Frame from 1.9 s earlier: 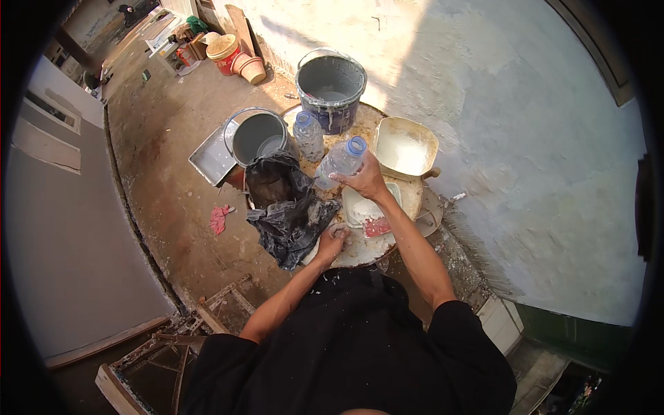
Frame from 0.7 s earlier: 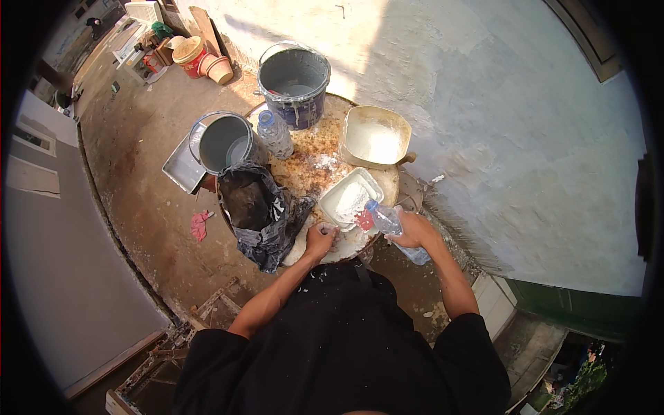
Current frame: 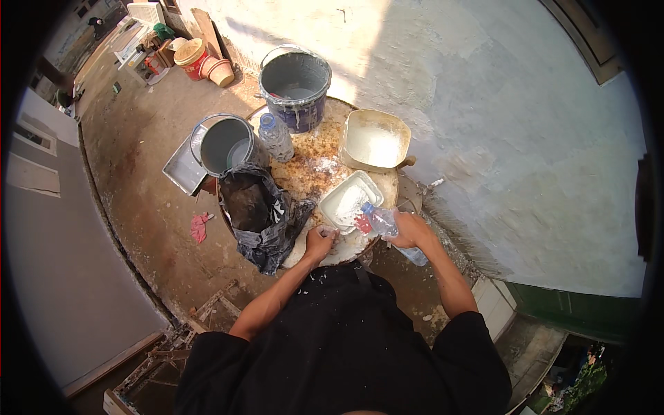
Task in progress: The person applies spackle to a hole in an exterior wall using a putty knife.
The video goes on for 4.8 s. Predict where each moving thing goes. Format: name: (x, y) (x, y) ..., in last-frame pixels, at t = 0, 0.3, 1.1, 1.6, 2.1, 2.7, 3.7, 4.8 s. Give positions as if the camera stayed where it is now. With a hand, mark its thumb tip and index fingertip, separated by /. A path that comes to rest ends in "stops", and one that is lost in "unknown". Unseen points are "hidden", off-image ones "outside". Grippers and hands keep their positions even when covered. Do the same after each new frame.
clear plastic water bottle with blue neck: (394, 230) (394, 230) (395, 229) (395, 230) (392, 228) (320, 163) (287, 171) (287, 171)
left hand: (337, 230)/(336, 235) (338, 230)/(336, 235) (337, 230)/(335, 234) (336, 230)/(336, 235) (337, 230)/(335, 235) (327, 233)/(329, 236) (322, 239)/(323, 238) (331, 216)/(333, 218)
right hand: (387, 238)/(398, 217) (386, 237)/(398, 216) (388, 237)/(398, 215) (388, 236)/(398, 214) (386, 235)/(397, 213) (311, 176)/(333, 148) (306, 186)/(326, 159) (366, 213)/(365, 216)

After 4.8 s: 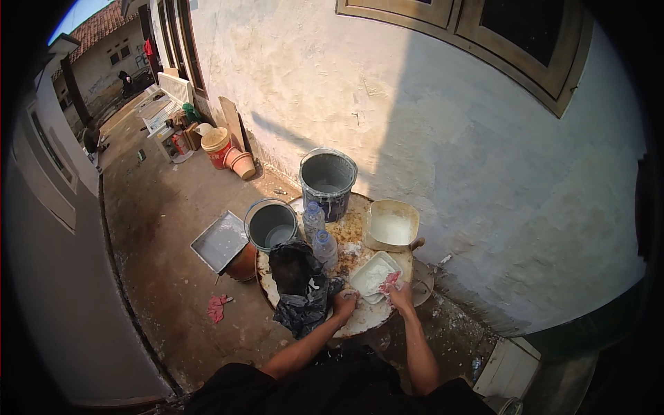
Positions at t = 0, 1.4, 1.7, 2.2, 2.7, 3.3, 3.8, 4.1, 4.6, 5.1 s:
left hand: (357, 291)/(358, 294) (358, 296)/(357, 298) (355, 298)/(355, 300) (348, 298)/(347, 298) (338, 296)/(334, 285) stops
right hand: (388, 285)/(387, 288) (386, 279)/(389, 281) (388, 282)/(392, 283) (385, 290)/(385, 291) (380, 292)/(381, 294) (382, 284)/(381, 290) (375, 288)/(376, 292) (378, 285)/(375, 293) (372, 290)/(374, 290) (380, 283)/(377, 290)

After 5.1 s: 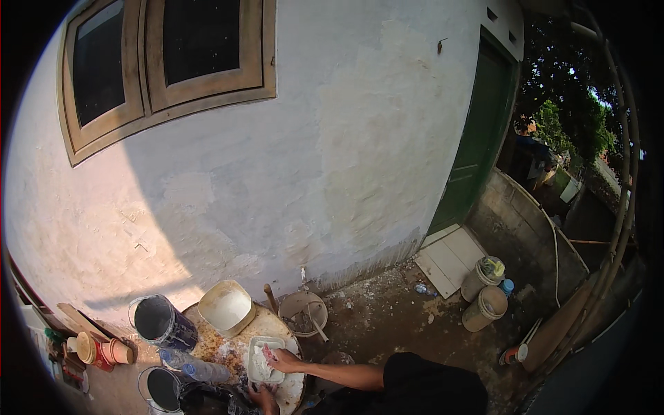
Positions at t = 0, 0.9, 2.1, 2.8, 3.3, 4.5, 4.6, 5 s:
clear plastic water bottle with blue neck: (207, 372) (207, 372) (207, 372) (207, 372) (207, 372) (324, 348) (324, 351) (328, 353)
red plastic putty scraper: (267, 355) (267, 356) (269, 352) (286, 351) (278, 360) stops
right hand: (266, 352)/(273, 357) (266, 359)/(272, 359) (274, 355)/(277, 354) (286, 352)/(285, 353) (257, 349)/(261, 335) (318, 356)/(313, 335) (320, 360)/(315, 340) (320, 364)/(318, 343)

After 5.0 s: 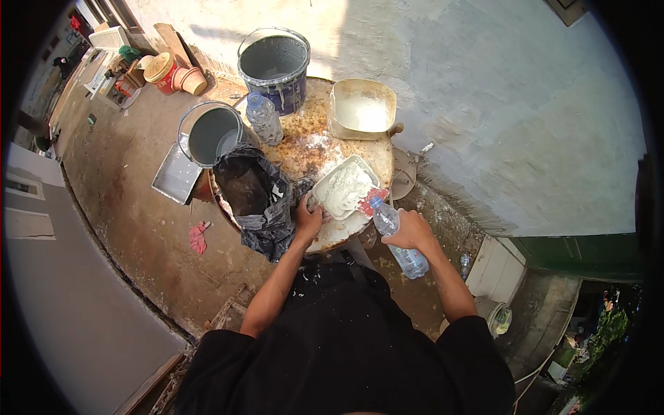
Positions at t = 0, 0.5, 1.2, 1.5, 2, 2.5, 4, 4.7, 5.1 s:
clear plastic water bottle with blue neck: (398, 237) (395, 216) (386, 177) (324, 122) (297, 133) stops
red plastic putty scraper: (369, 200) (369, 200) (369, 200) (369, 200) (369, 200) (369, 200) (363, 192) (359, 187) (360, 187)

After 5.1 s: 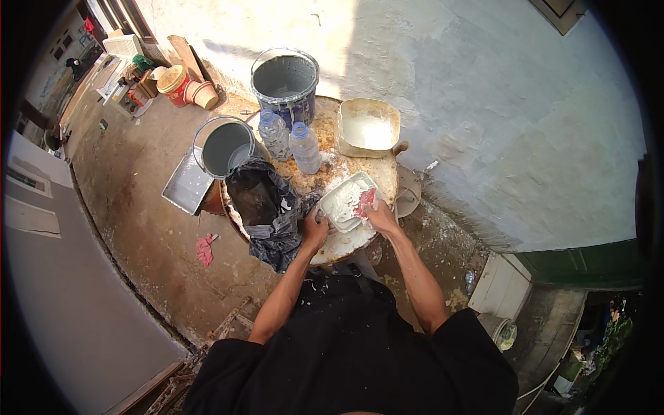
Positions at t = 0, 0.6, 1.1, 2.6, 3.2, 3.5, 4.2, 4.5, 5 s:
red plastic putty scraper: (364, 202) (362, 204) (358, 196) (344, 205) (343, 202) (351, 203) (351, 207) (357, 222) (368, 226)
right hand: (366, 205)/(361, 201) (364, 208)/(360, 204) (369, 199)/(373, 195) (361, 212)/(348, 214) (360, 206)/(347, 207) (361, 209)/(350, 207) (366, 217)/(356, 214) (370, 242)/(363, 235) (387, 244)/(379, 238)

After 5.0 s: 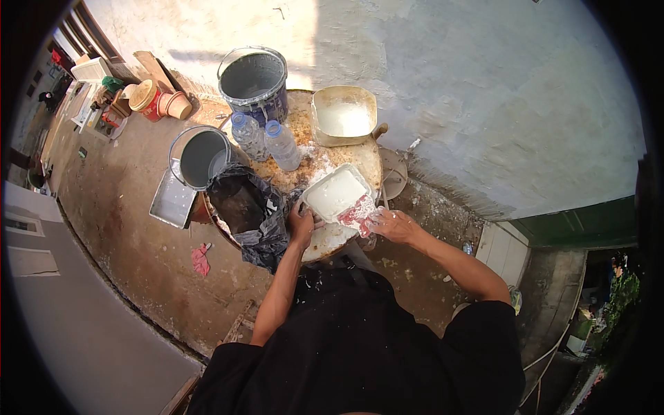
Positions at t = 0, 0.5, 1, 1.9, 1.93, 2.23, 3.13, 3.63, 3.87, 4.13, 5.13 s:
red plastic putty scraper: (358, 215) (364, 193) (351, 214) (370, 178) (370, 178) (365, 189) (345, 194) (359, 189) (349, 197) (355, 189) (359, 187)
right hand: (379, 230)/(370, 225) (384, 204)/(374, 201) (367, 231)/(360, 225) (374, 183)/(378, 177) (374, 184)/(378, 179) (366, 196)/(370, 193) (350, 202)/(354, 199) (360, 192)/(360, 189) (353, 198)/(354, 194) (355, 192)/(355, 190) (358, 190)/(357, 187)

